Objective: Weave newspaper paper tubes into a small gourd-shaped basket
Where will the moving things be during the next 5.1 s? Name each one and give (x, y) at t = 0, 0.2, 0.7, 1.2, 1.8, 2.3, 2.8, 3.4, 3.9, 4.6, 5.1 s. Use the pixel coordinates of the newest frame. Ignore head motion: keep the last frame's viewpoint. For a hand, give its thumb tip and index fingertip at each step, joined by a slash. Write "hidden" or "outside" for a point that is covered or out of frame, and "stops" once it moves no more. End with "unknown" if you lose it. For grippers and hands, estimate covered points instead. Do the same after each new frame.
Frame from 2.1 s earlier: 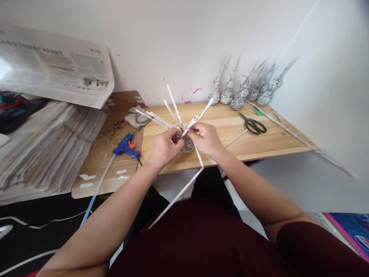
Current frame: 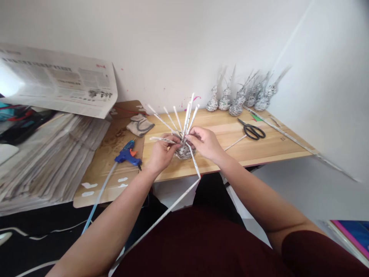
left hand: (180, 145)/(180, 145) (180, 145)/(180, 146) (181, 147)/(182, 146) (180, 147)/(177, 141) (181, 147)/(181, 146) (181, 146)/(182, 144) (181, 146)/(182, 144) (181, 146)/(181, 142) (184, 148)/(186, 142) (185, 148)/(186, 143) (187, 148)/(187, 145)
right hand: (185, 137)/(189, 140) (188, 139)/(188, 138) (190, 148)/(190, 143) (201, 136)/(195, 136) (205, 146)/(201, 148) (192, 145)/(190, 141) (197, 140)/(190, 137) (193, 136)/(189, 136) (194, 137)/(191, 137) (197, 137)/(191, 135) (194, 152)/(190, 144)

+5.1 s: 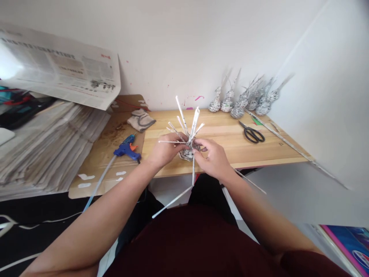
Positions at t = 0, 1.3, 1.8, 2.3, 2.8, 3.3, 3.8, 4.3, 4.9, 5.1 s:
right hand: (195, 150)/(191, 142) (195, 137)/(196, 138) (191, 133)/(192, 135) (195, 139)/(193, 136) (195, 136)/(193, 135) (193, 135)/(194, 134) (193, 133)/(196, 133) (191, 135)/(191, 134) (190, 131)/(193, 133) (188, 130)/(192, 134)

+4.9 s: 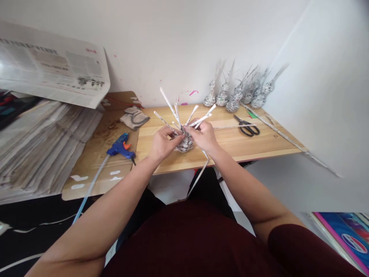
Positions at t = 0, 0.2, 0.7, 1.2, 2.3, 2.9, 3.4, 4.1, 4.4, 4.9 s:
woven newspaper basket with loose spokes: (184, 142) (184, 143) (182, 141) (182, 141) (157, 121) (46, 128) (48, 142) (123, 160) stops
blue hot glue gun: (120, 147) (120, 147) (120, 147) (120, 147) (120, 147) (121, 147) (188, 116) (175, 146) (161, 153) (159, 154)
left hand: (184, 136)/(182, 136) (182, 138)/(181, 139) (183, 134)/(181, 136) (177, 137)/(180, 137) (154, 113)/(151, 114) (23, 115)/(23, 120) (16, 138)/(30, 140) (117, 154)/(119, 156) stops
right hand: (183, 127)/(187, 129) (181, 126)/(185, 130) (183, 124)/(186, 127) (182, 123)/(185, 124) (199, 104)/(189, 113) (119, 162)/(122, 149) (191, 122)/(195, 114) (151, 164)/(160, 169) (144, 169)/(152, 171) (144, 168)/(155, 173)

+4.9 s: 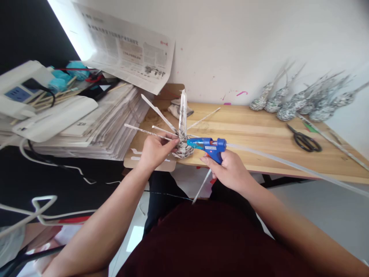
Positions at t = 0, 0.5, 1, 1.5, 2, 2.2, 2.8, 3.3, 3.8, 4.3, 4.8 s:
blue hot glue gun: (210, 147) (210, 146) (210, 145) (210, 146) (215, 145) (213, 150) (205, 154) (210, 148) (226, 138) (231, 127) (230, 130)
right hand: (202, 157)/(208, 164) (202, 156)/(208, 163) (201, 155)/(209, 164) (202, 155)/(209, 165) (207, 156)/(210, 162) (204, 159)/(208, 163) (200, 161)/(205, 159) (207, 158)/(212, 161) (220, 149)/(230, 157) (227, 130)/(230, 141) (230, 129)/(237, 138)

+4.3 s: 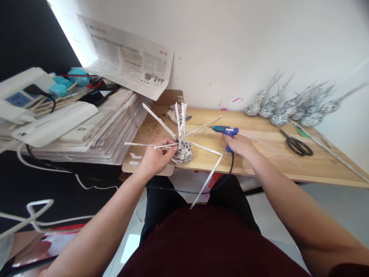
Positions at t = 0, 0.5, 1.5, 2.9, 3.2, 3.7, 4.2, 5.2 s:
woven newspaper basket with loose spokes: (182, 152) (183, 152) (184, 135) (223, 153) stops
blue hot glue gun: (227, 132) (227, 135) (172, 152) (171, 140) stops
left hand: (178, 147)/(177, 148) (179, 147)/(177, 149) (175, 129)/(173, 128) (219, 144)/(218, 145) (217, 145)/(217, 144) (219, 145)/(216, 146) stops
right hand: (224, 135)/(227, 145) (227, 134)/(233, 142) (189, 142)/(192, 146) (226, 140)/(226, 140) (225, 141)/(226, 141) (225, 145)/(228, 145) (226, 140)/(228, 143) (227, 140)/(231, 144)

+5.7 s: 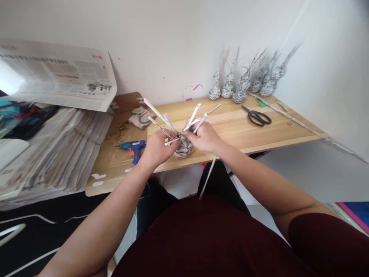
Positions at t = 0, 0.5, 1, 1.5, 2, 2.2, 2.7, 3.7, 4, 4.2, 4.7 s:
woven newspaper basket with loose spokes: (184, 146) (185, 146) (186, 140) (185, 139) (190, 155) (183, 149) (182, 138) (181, 118) (186, 114) (188, 112) (194, 106)
blue hot glue gun: (135, 148) (135, 148) (135, 148) (135, 148) (135, 148) (135, 148) (135, 148) (135, 148) (135, 148) (134, 148) (121, 142)
left hand: (179, 141)/(177, 142) (180, 141)/(177, 143) (178, 144)/(169, 130) (181, 156)/(185, 132) (189, 163)/(192, 148) (186, 154)/(184, 141) (189, 146)/(179, 130) (191, 126)/(183, 112) (166, 147)/(161, 137) (144, 156)/(131, 149) (115, 150)/(110, 142)
right hand: (181, 133)/(186, 136) (182, 133)/(185, 135) (188, 125)/(193, 127) (184, 123)/(188, 122) (179, 137)/(181, 135) (197, 111)/(199, 98) (204, 131)/(206, 113) (183, 124)/(182, 109) (189, 111)/(190, 106) (192, 106)/(192, 106) (200, 99)/(198, 102)

